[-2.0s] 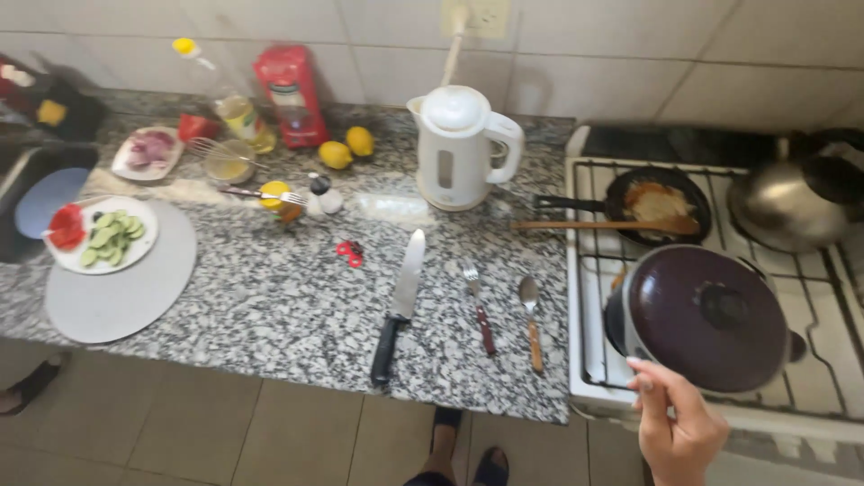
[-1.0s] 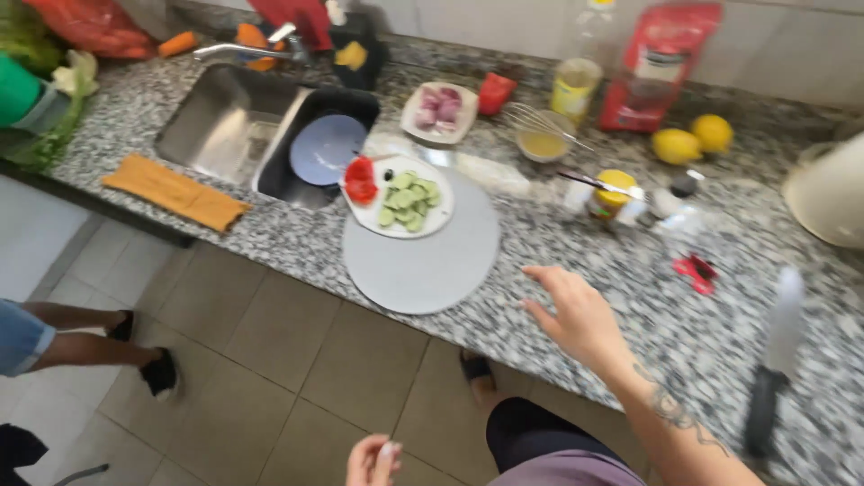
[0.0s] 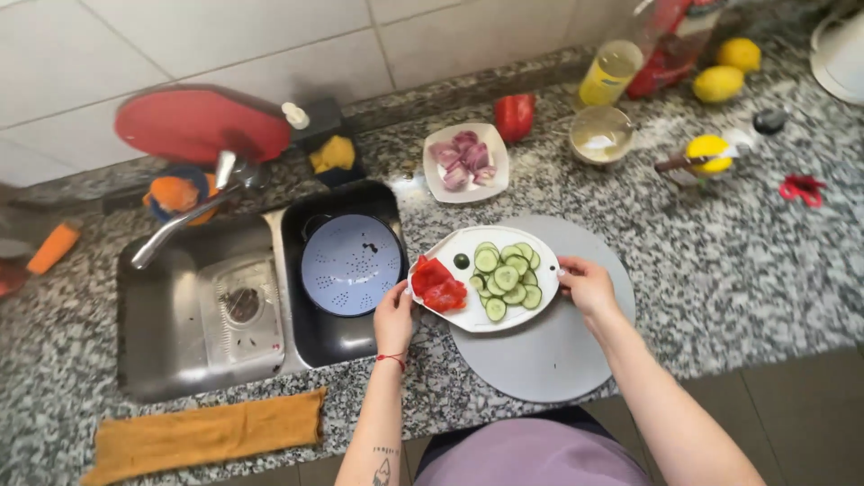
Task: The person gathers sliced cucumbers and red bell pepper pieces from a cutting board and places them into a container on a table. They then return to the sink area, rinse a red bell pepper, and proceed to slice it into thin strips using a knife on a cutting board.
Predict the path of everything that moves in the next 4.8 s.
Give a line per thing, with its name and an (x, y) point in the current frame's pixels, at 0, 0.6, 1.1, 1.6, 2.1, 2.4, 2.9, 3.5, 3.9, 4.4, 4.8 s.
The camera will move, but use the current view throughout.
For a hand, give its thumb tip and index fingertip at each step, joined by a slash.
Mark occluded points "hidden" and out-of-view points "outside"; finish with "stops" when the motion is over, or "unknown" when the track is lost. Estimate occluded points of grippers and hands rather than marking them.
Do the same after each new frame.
white cutting board: (485, 278) (506, 277) stops
cucumber slices: (506, 278) (524, 276) (524, 276) (526, 272) (526, 270) (524, 264) (523, 270) (518, 261) (517, 265) (505, 280) (478, 294)
dark green cucumber end: (462, 261) (475, 270) (465, 240) (445, 205) stops
red bell pepper pieces: (437, 285) (476, 281) stops
left hand: (408, 290)/(408, 283) (466, 280)/(471, 264) (466, 249)/(464, 232) (522, 301)/(509, 247) (511, 300)/(508, 248) (531, 286)/(507, 234) (534, 272)/(522, 254) (533, 259)/(518, 240) (530, 256)/(511, 244) (479, 258)/(498, 263) (445, 270)/(473, 272)
right hand: (556, 273)/(556, 261) (580, 288)/(579, 276) (575, 285)/(575, 268) (531, 292)/(543, 242) (539, 296)/(547, 244) (536, 288)/(543, 238) (537, 278)/(533, 236) (542, 266)/(538, 245) (534, 279)/(527, 236) (532, 289)/(515, 260) (542, 270)/(533, 243)

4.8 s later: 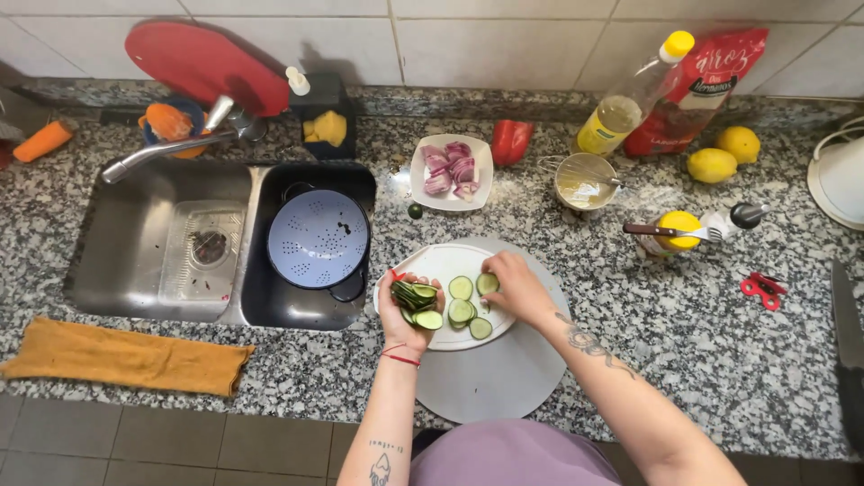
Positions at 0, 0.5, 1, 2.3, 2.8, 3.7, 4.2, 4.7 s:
cucumber slices: (417, 304) (398, 315) (420, 314) (384, 317) (374, 324) (386, 324) (413, 327) (437, 314)
left hand: (387, 272)/(413, 281) (369, 281)/(396, 286) (387, 281)/(415, 279) (350, 286)/(376, 283) (341, 294)/(365, 293) (352, 293)/(378, 292) (379, 293)/(406, 292) (427, 276)/(452, 281)
right hand: (484, 299)/(483, 271) (458, 336)/(454, 308) (432, 295)/(422, 278) (462, 304)/(465, 291) (460, 305)/(456, 284) (484, 313)/(487, 301) (432, 295)/(425, 273) (424, 338)/(435, 296)

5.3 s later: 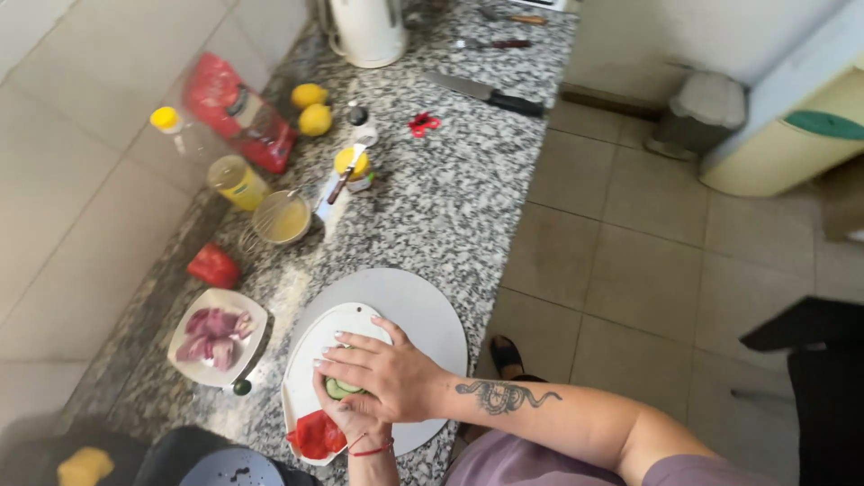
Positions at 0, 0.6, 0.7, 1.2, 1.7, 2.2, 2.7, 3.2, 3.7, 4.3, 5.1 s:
cucumber slices: (343, 382) (644, 360) (738, 387) outside outside outside outside outside outside outside outside
left hand: (332, 351)/(354, 336) (633, 308)/(650, 326) (738, 332)/(754, 358) outside outside outside outside outside outside outside outside
right hand: (342, 403)/(318, 368) (740, 390)/(755, 344) outside outside outside outside outside outside outside outside outside

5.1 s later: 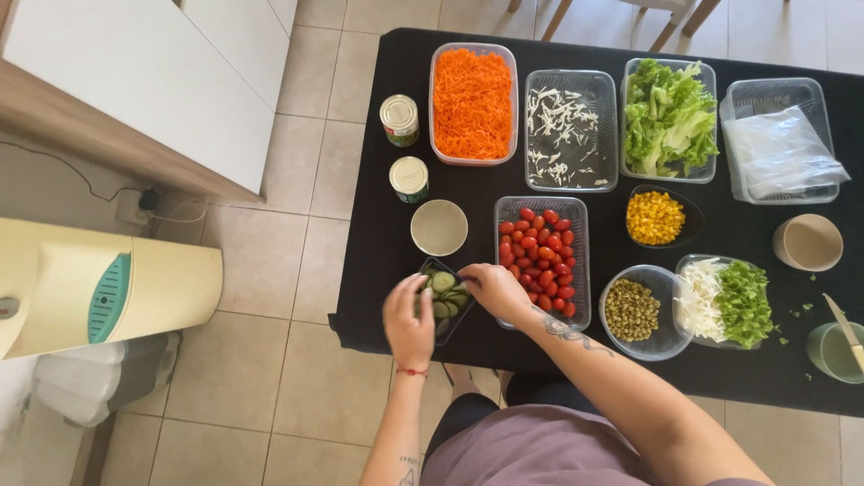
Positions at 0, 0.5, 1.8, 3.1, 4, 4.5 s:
cucumber slices: (444, 297) (400, 298) hidden hidden hidden hidden
square blue container: (441, 300) (399, 298) hidden hidden hidden hidden
small white bowl: (439, 227) (439, 229) outside outside stops
left hand: (426, 290)/(425, 276) (373, 329)/(366, 304) outside outside outside outside
right hand: (468, 283)/(461, 274) (470, 238)/(463, 212) outside outside outside outside

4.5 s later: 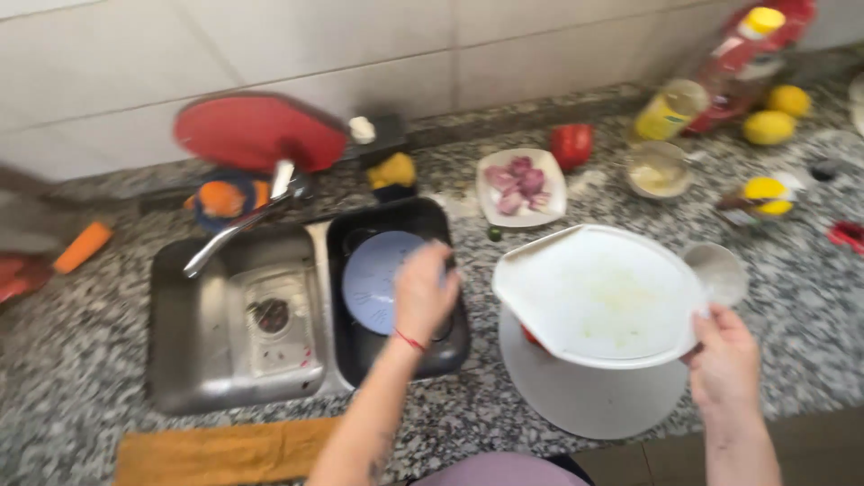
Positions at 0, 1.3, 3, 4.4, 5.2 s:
white cutting board: (599, 297) (233, 316) (292, 340) (589, 345) (589, 345)
red bell pepper pieces: (532, 337) (532, 337) (582, 280) (612, 339) (584, 324)
black-handled kitchen knife: outside outside outside outside (714, 402)
left hand: (454, 275)/(451, 252) (291, 189)/(288, 169) (251, 390)/(226, 373) (602, 354)/(587, 343) (582, 355)/(584, 326)
right hand: (695, 316)/(705, 304) (245, 273)/(253, 264) (581, 280)/(599, 260) outside (678, 409)/(683, 405)

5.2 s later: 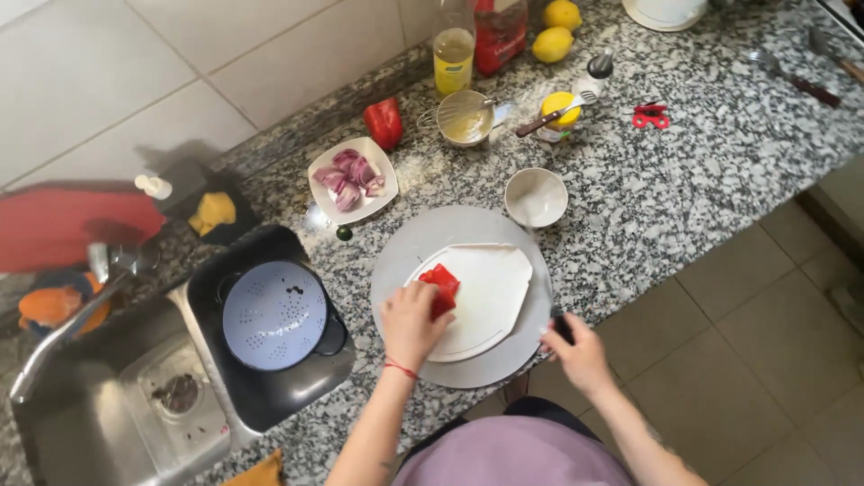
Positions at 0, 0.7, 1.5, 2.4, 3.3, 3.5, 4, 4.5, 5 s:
red bell pepper pieces: (439, 289) (416, 306) (450, 305) (445, 315) (452, 316) (449, 326) (441, 329) (448, 303) (459, 313)
black-handled kitchen knife: (558, 316) (434, 247) (525, 319) (516, 326) (514, 330) (510, 334) (518, 333) (524, 329) (512, 336)
left hand: (450, 318)/(440, 291) (409, 300)/(411, 290) (443, 326)/(454, 320) (451, 313)/(448, 311) (440, 355)/(457, 349) (441, 311)/(429, 285) (438, 319)/(429, 297) (465, 350)/(476, 324) (445, 322)/(450, 307)
right hand: (543, 333)/(548, 326) (441, 297)/(449, 287) (532, 343)/(534, 331) (534, 362)/(540, 347) (536, 368)/(540, 353) (533, 369)/(534, 355) (543, 373)/(548, 358) (546, 367)/(551, 352) (536, 374)/(538, 357)

